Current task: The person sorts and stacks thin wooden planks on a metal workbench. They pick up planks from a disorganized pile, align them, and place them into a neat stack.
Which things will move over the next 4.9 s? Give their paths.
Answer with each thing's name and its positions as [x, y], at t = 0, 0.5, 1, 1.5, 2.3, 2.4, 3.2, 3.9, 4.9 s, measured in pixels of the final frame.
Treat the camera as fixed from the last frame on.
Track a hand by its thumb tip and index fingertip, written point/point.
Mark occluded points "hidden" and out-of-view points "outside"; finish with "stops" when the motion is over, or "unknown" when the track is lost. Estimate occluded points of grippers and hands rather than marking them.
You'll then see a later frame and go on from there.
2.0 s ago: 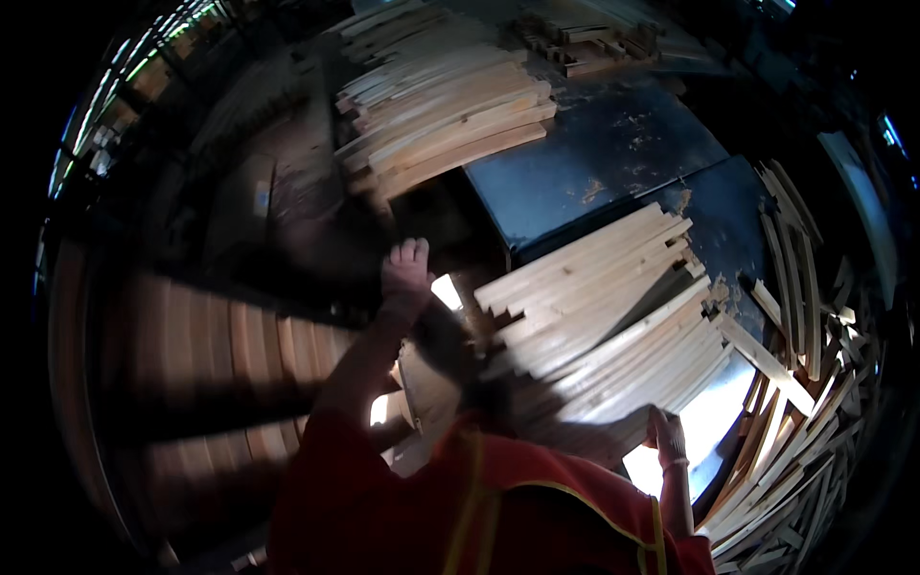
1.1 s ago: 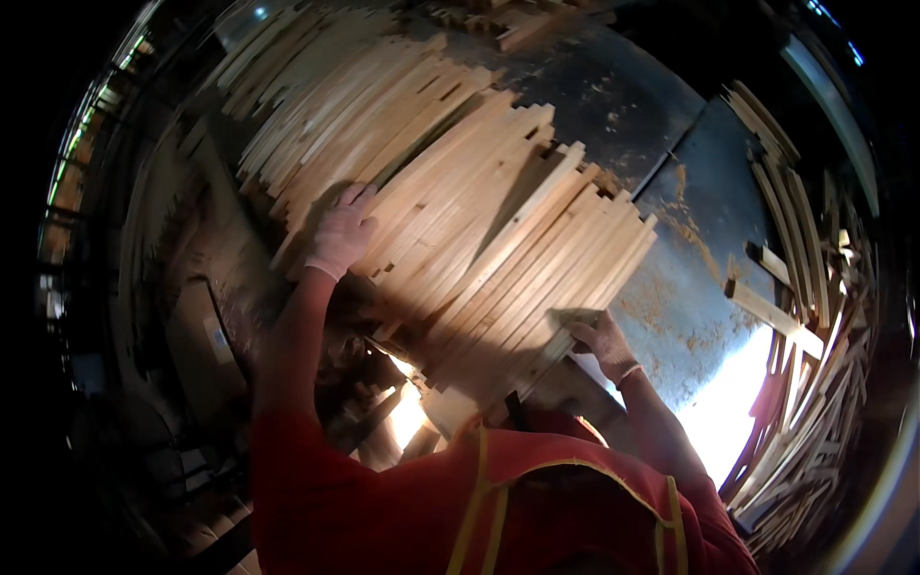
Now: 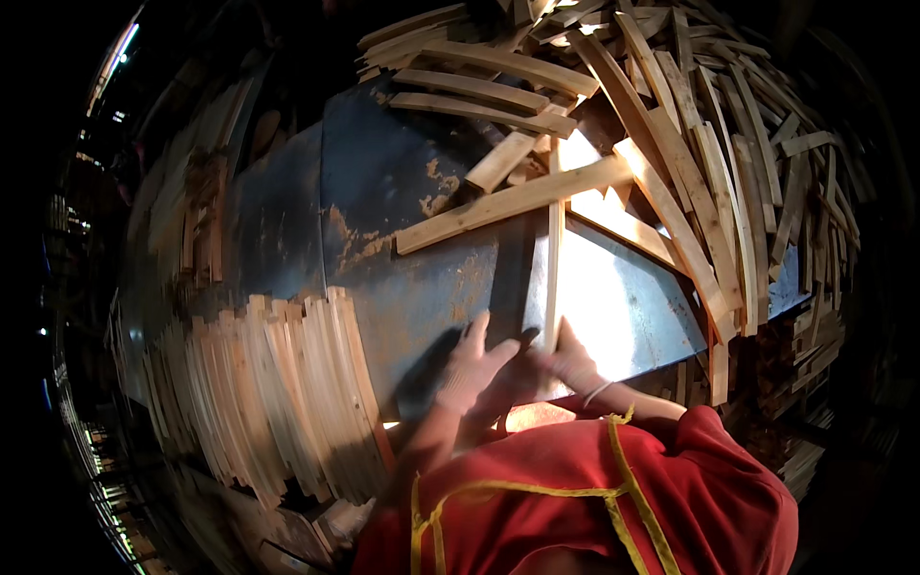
thin wooden plank: [553, 244] [505, 357] [402, 331] [345, 355] hidden hidden hidden hidden hidden
flat wooden plank: [513, 204] [494, 292] [441, 314] [365, 329] [367, 341] [367, 341] hidden hidden hidden
bunch of three wooden planks: [484, 89] [484, 89] [484, 89] [480, 93] [450, 209] [446, 244] [396, 353] [415, 375] hidden
small bunch of wooden planks: hidden hidden hidden hidden hidden hidden [664, 198] [637, 271] [411, 341]
wide wooden plank: [625, 230] [625, 230] [625, 230] [625, 230] [625, 230] [625, 230] [625, 230] [625, 230] [542, 227]
left hand: [512, 346]/[485, 314] [495, 406]/[472, 369] [413, 375]/[399, 358] [398, 402]/[364, 377] [402, 384]/[368, 371] [415, 376]/[381, 363] [412, 399]/[377, 379] [615, 315]/[611, 311] [450, 367]/[415, 339]
right hand: [527, 355]/[540, 323] [510, 308]/[515, 264] [454, 390]/[447, 382] [543, 81]/[540, 48] [497, 277]/[492, 234] [491, 306]/[487, 261] [507, 368]/[500, 339] [621, 318]/[646, 285] [588, 303]/[600, 264]

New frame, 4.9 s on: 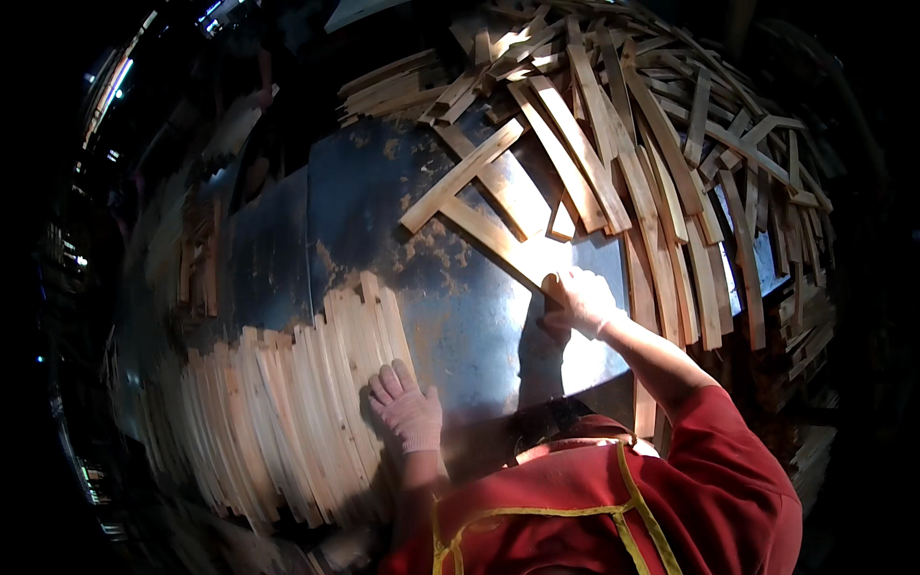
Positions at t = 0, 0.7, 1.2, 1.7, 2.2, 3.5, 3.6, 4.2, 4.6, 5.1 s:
pale wooden plank: [463, 174] [489, 181] [441, 321] [413, 357] [409, 359] hidden hidden hidden hidden hidden
pair of wooden planks: [568, 155] [561, 156] [533, 225] [426, 346] [425, 353] hidden hidden hidden hidden hidden
short bunch of wooden planks: hidden hidden hidden [500, 199] [510, 175] [445, 376] [447, 370] [447, 370] hidden hidden
long wooden plank: hidden hidden hidden hidden hidden [625, 319] [625, 319] [600, 290] [586, 351] [464, 358]
two stacked wooden planks: hidden hidden hidden hidden hidden [650, 268] [650, 268] [646, 262] [645, 269] [639, 309]
left hand: [428, 389]/[392, 362] [467, 255]/[451, 240] [478, 416]/[451, 400] [465, 411]/[424, 391] [505, 384]/[475, 355] [466, 387]/[435, 361] [478, 381]/[448, 355] [598, 361]/[571, 332] [584, 396]/[581, 381] [558, 408]/[515, 377]
right hand: [554, 315]/[561, 278] [577, 193]/[599, 159] [550, 291]/[546, 276] [478, 467]/[463, 458] [496, 207]/[515, 171] [654, 315]/[666, 289] [716, 286]/[729, 266] [630, 315]/[638, 270] [646, 314]/[663, 269] [619, 378]/[615, 364]

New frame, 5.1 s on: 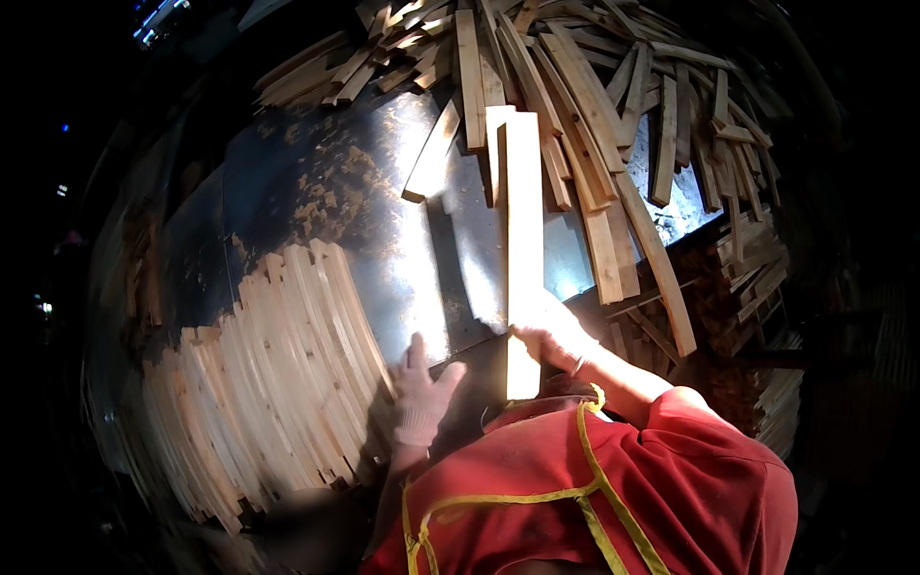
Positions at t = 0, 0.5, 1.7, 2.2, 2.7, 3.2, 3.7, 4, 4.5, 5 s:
two stacked wooden planks: [520, 252] [368, 307] [349, 314] hidden hidden hidden hidden hidden hidden hidden
long wooden slat: [658, 262] [655, 268] [372, 298] [376, 326] [376, 326] hidden hidden hidden hidden hidden
pair of narrow wooden planks: hidden hidden [484, 141] [493, 143] [494, 242] [393, 290] [374, 270] hidden hidden hidden
thick wooden plank: hidden hidden [515, 108] [524, 134] [537, 230] [418, 279] [396, 251] hidden hidden hidden
bunch of pale wooden planks: hidden [458, 83] [458, 83] [458, 83] [458, 83] [458, 83] [458, 83] [444, 86] [455, 145] [414, 285]
tan wooden plank: hidden hidden hidden hidden hidden [547, 124] [547, 124] [518, 147] [520, 175] [446, 291]
left hand: [460, 365]/[415, 338] [394, 366]/[352, 353] [431, 307]/[402, 276] [509, 212]/[483, 190] [507, 339]/[496, 315] [447, 364]/[405, 358] [446, 173]/[421, 156] [448, 150]/[424, 124] [464, 187]/[427, 170] [487, 352]/[449, 327]
right hand: [514, 328]/[510, 314] [645, 267]/[665, 257] [513, 145]/[542, 119] [522, 154]/[521, 138] [531, 289]/[529, 266] [476, 391]/[476, 376] [461, 153]/[490, 128] [515, 150]/[508, 132] [517, 176]/[510, 154] [455, 286]/[443, 262]

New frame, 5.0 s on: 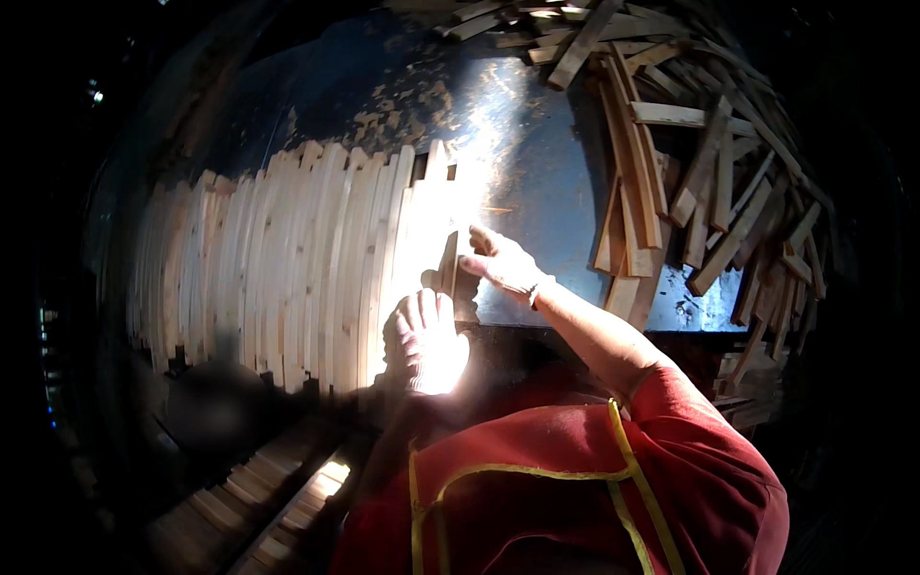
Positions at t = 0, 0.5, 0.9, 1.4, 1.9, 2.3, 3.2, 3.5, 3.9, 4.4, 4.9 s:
pair of tan wooden planks: [632, 151] [631, 158] [518, 239] [356, 267] [212, 315] [212, 315] hidden hidden hidden hidden hidden
curved wooden plank: hidden hidden hidden hidden hidden [342, 289] [288, 269] [273, 264] stops
batch of side-by-side wooden planks: hidden hidden hidden hidden [421, 287] [432, 291] [424, 285] [428, 291] [435, 265] [450, 229] [455, 189]
left hand: [461, 334]/[439, 293] [441, 320]/[431, 296] [514, 303]/[489, 258] [417, 317]/[409, 306] [243, 345]/[220, 342] [322, 390]/[336, 381] [287, 343]/[285, 332] [314, 348]/[293, 326] [401, 396]/[396, 395] [419, 231]/[377, 233] [353, 245]/[302, 200]
right hand: [464, 259]/[467, 230] [628, 179]/[653, 155] [505, 311]/[527, 262] [422, 381]/[421, 312] [468, 308]/[492, 268] [490, 272]/[499, 242] [492, 283]/[514, 256] [470, 276]/[493, 257] [480, 251]/[504, 222] [497, 222]/[503, 214] [517, 216]/[534, 176]

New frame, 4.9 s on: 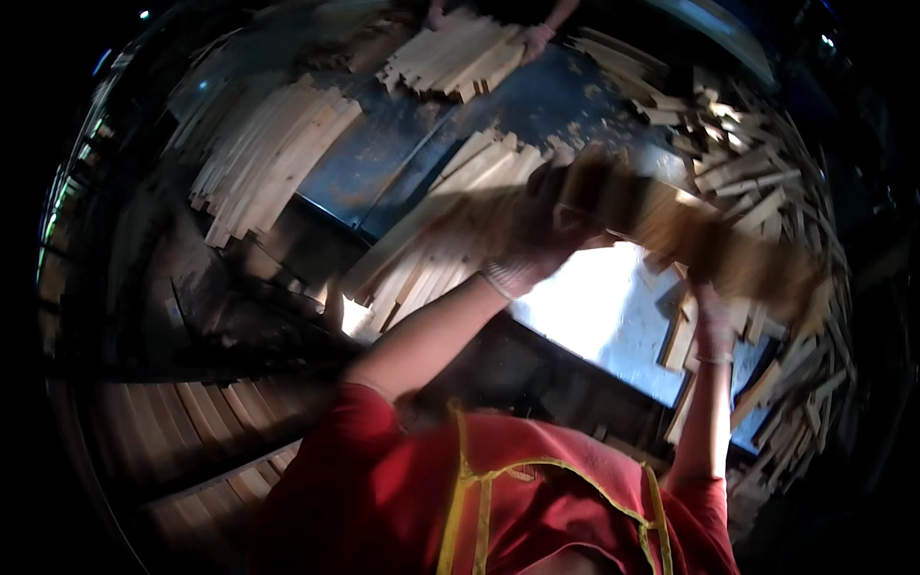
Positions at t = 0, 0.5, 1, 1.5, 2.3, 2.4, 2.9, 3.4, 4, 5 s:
curved wooden plank: [402, 237] [402, 237] [447, 200] [444, 168] [412, 50] [402, 60] stops
batch of side-by-side wooden planks: [683, 230] [551, 283] [533, 280] [523, 238] [471, 69] stops
brownish wooden plank: hidden hidden hidden hidden hidden hidden [448, 59] [450, 39] [531, 115] [519, 112]
brown wooden slat: hidden hidden hidden hidden [481, 71] [481, 71] [481, 71] [481, 71] [486, 81] [515, 132]
left hand: [592, 226]/[565, 163] [477, 281]/[486, 262] [407, 264]/[380, 241] [403, 261]/[379, 226] [408, 69]/[399, 52] [416, 85]/[405, 72] [428, 96]/[428, 86] [436, 57]/[433, 60] [464, 116]/[451, 124] [429, 103]/[441, 90]
right hand: [703, 271]/[713, 249] [610, 334]/[612, 313] [574, 312]/[587, 299] [567, 289]/[578, 282] [510, 77]/[515, 78] [514, 82]/[520, 85] [507, 128]/[514, 131] [490, 85]/[503, 88] [512, 126]/[520, 124] [494, 130]/[519, 121]

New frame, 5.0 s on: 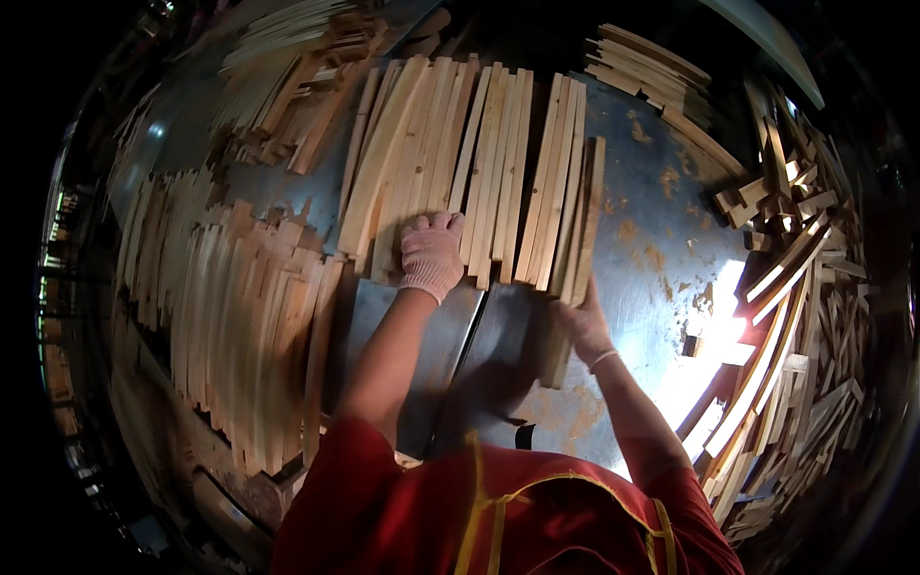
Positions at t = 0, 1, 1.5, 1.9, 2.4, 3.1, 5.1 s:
batch of side-by-side wooden planks: [500, 175] [521, 181] [506, 188] [506, 188] [506, 188] [506, 188] hidden
brownish wooden plank: [581, 259] [595, 263] [603, 261] [603, 261] [583, 279] [649, 430] [726, 567]
brown wooden slat: [566, 262] [582, 263] [594, 262] [597, 261] [574, 269] [644, 408] [722, 555]
light wooden plank: hidden [469, 153] [475, 164] [472, 177] [287, 357] [314, 320] hidden
left hand: [445, 252]/[455, 219] [491, 252]/[475, 228] [469, 244]/[463, 220] [464, 257]/[457, 264] [290, 431]/[288, 424] [319, 366]/[317, 350] [693, 407]/[696, 391]
right hand: [556, 305]/[579, 266] [578, 310]/[580, 271] [592, 311]/[593, 273] [586, 303]/[590, 272] [567, 310]/[571, 286] [620, 469]/[631, 445] [711, 564]/[711, 563]

